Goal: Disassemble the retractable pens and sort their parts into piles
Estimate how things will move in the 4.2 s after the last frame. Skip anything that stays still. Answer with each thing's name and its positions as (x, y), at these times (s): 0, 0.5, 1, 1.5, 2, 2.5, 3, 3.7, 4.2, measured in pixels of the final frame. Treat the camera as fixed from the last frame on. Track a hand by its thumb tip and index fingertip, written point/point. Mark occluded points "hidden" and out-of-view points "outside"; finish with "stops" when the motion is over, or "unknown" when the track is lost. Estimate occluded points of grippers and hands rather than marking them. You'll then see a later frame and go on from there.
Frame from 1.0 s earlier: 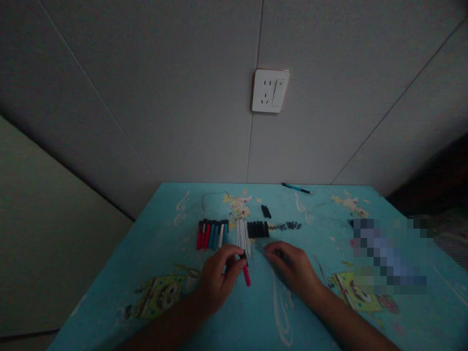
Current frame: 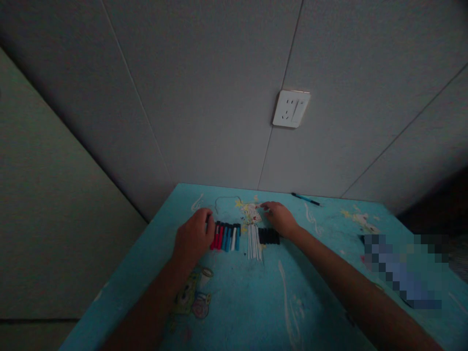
red pen barrel with black end: (208, 224) (209, 237) stops
blue retractable pen (barrel): (304, 199) (307, 200) (275, 216) (264, 256) (268, 263) (268, 263) (269, 259) (265, 259) (262, 255)
left hand: (210, 219)/(211, 216) (208, 223)/(206, 228) (222, 224)/(221, 212) (242, 261)/(245, 256) (248, 275)/(250, 265) (246, 270)/(248, 268) (247, 265)/(255, 259) (248, 265)/(256, 259) (248, 260)/(253, 257)
right hand: (268, 214)/(262, 208) (319, 208)/(322, 203) (302, 225)/(298, 225) (291, 256)/(286, 260) (293, 252)/(296, 269) (293, 259)/(291, 267) (292, 250)/(294, 273) (290, 256)/(287, 269) (297, 247)/(296, 248)

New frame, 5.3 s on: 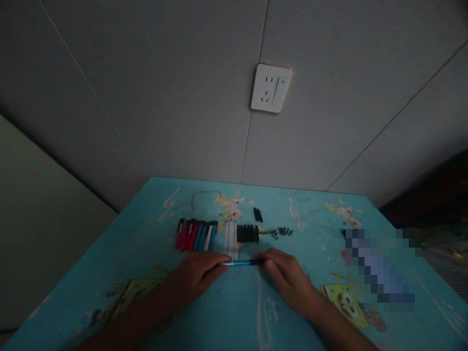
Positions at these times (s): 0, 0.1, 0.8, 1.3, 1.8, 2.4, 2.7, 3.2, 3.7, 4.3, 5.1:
blue retractable pen (barrel): (237, 262) (237, 268) (234, 271) (234, 275) (235, 273) (226, 248) (225, 252) (223, 268) (198, 262) (171, 217) hidden
black pen grip section: hidden hidden hidden hidden hidden (267, 260) (267, 262) (264, 261) hidden hidden (270, 271)
white ink refill: hidden hidden hidden hidden hidden (249, 254) (248, 257) (247, 261) (247, 270) stops
left hand: (222, 269)/(231, 262) (223, 274)/(231, 268) (221, 270)/(212, 287) (221, 273)/(214, 287) (223, 272)/(215, 284) (217, 252)/(223, 249) (218, 258)/(217, 257) (214, 265)/(219, 266) (199, 245)/(197, 253) (179, 216)/(175, 217) (183, 223)/(184, 220)
right hand: (265, 264)/(255, 263) (259, 267)/(253, 279) (245, 286)/(245, 265) (245, 284)/(243, 266) (252, 276)/(247, 276) (262, 261)/(257, 262) (262, 263)/(259, 267) (259, 260)/(256, 260) (252, 252)/(249, 250) (250, 254)/(244, 249) (259, 218)/(257, 220)

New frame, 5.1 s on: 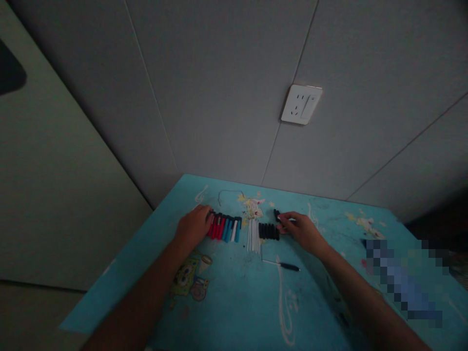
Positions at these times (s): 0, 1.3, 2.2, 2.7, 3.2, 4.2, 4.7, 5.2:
left hand: (212, 215)/(212, 213) (210, 210)/(211, 214) (212, 212)/(211, 215) (211, 212)/(211, 216) (211, 211)/(211, 215) (213, 213)/(213, 216) (214, 212)/(213, 216) (226, 220)/(225, 224)
right hand: (281, 218)/(278, 219) (264, 204)/(258, 204) (265, 205)/(264, 205) (265, 206)/(260, 206) (262, 208)/(258, 205) (262, 210)/(262, 211) (267, 200)/(264, 198) (263, 204)/(261, 203)

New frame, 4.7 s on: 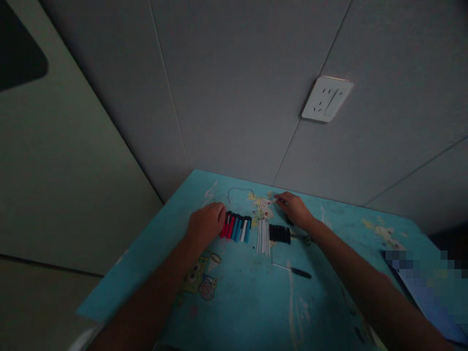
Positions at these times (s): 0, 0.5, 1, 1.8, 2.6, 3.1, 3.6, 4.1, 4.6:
blue retractable pen (barrel): hidden (221, 211) (221, 211) (221, 211) (221, 211) (217, 219) (217, 215) (223, 206) (264, 244)
left hand: (224, 210)/(223, 215) (236, 220)/(235, 223) (240, 223)/(238, 227) (240, 223)/(238, 227) (239, 223)/(238, 228) (215, 203)/(214, 207) (219, 216)/(221, 210) (228, 210)/(228, 201) (254, 239)/(246, 233)
right hand: (278, 201)/(274, 198) (273, 205)/(271, 203) (271, 208)/(271, 208) (272, 209)/(270, 206) (274, 205)/(274, 207) (275, 206)/(274, 208) (259, 278)/(255, 277) (276, 274)/(272, 269) (281, 260)/(277, 257)

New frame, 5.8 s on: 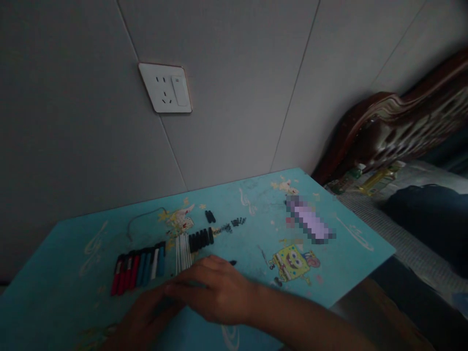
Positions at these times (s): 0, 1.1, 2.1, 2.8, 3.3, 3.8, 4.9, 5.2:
blue retractable pen (barrel): (165, 300) (88, 279) (93, 283) stops
black pen grip section: (233, 262) (229, 257) (214, 267) (217, 279) (228, 259) stops
white ink refill: hidden (209, 263) (201, 274) (202, 282) (169, 257) (181, 248) hidden hidden
left hand: (179, 302)/(184, 290) (98, 278)/(92, 273) (188, 285)/(191, 283) (189, 288)/(191, 290) (166, 270)/(171, 257) (174, 264)/(179, 255) (192, 276)/(194, 260) (189, 276)/(199, 267)
right hand: (183, 301)/(168, 294) (227, 262)/(224, 261) (215, 274)/(207, 274) (215, 285)/(208, 282) (228, 257)/(223, 256) unknown

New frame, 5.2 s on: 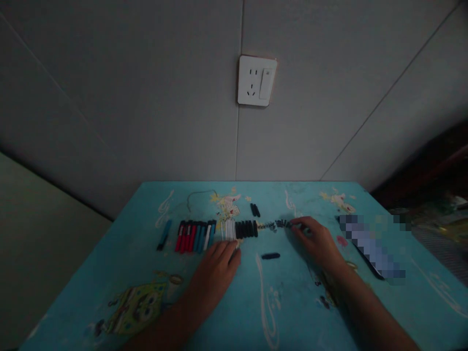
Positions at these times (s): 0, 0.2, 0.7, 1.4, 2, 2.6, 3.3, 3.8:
black pen grip section: (271, 255) (270, 258) (258, 218) (246, 208) stops
left hand: (233, 258)/(242, 253) (233, 257)/(241, 254) (237, 261)/(241, 256) (242, 264)/(245, 256) (236, 268)/(240, 265) (225, 258)/(238, 249) (232, 255)/(239, 250) (228, 254)/(236, 247)
right hand: (293, 231)/(289, 226) (277, 261)/(271, 254) (264, 225)/(261, 221) (262, 224)/(259, 220) (261, 274)/(253, 270) stops

